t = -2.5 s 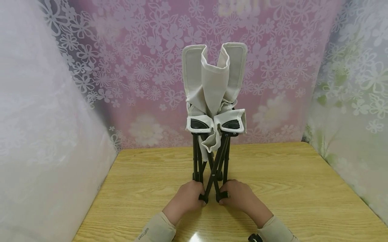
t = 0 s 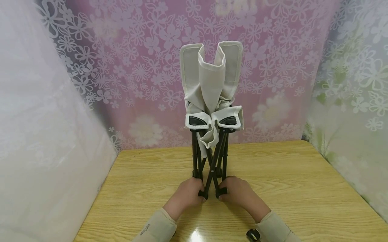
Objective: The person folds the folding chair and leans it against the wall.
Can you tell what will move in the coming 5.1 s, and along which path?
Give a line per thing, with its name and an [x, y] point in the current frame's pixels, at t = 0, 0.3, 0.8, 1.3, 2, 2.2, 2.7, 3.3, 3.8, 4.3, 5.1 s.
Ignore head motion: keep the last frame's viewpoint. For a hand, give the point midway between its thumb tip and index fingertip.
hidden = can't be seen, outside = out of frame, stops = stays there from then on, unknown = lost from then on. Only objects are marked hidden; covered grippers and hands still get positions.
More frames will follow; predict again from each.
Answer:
left hand: [207, 198] [207, 198] [207, 197] [208, 196] [207, 195] [207, 195] [207, 194] [208, 191] [208, 190] [208, 189] [208, 186]
right hand: [223, 196] [223, 196] [223, 196] [222, 194] [222, 192] [222, 192] [221, 190] [222, 190] [222, 190] [222, 189] [221, 186]

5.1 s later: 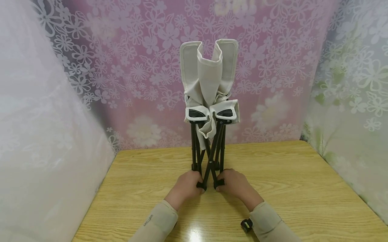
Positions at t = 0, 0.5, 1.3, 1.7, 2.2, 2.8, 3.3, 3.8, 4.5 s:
beige folding chair with black legs: [210, 112] [209, 112] [209, 109] [209, 108] [209, 107] [209, 105] stops
left hand: [207, 187] [207, 185] [207, 181] [207, 179] [206, 177] [206, 174] stops
right hand: [220, 187] [219, 185] [219, 182] [218, 179] [218, 177] [217, 173] [218, 171] stops

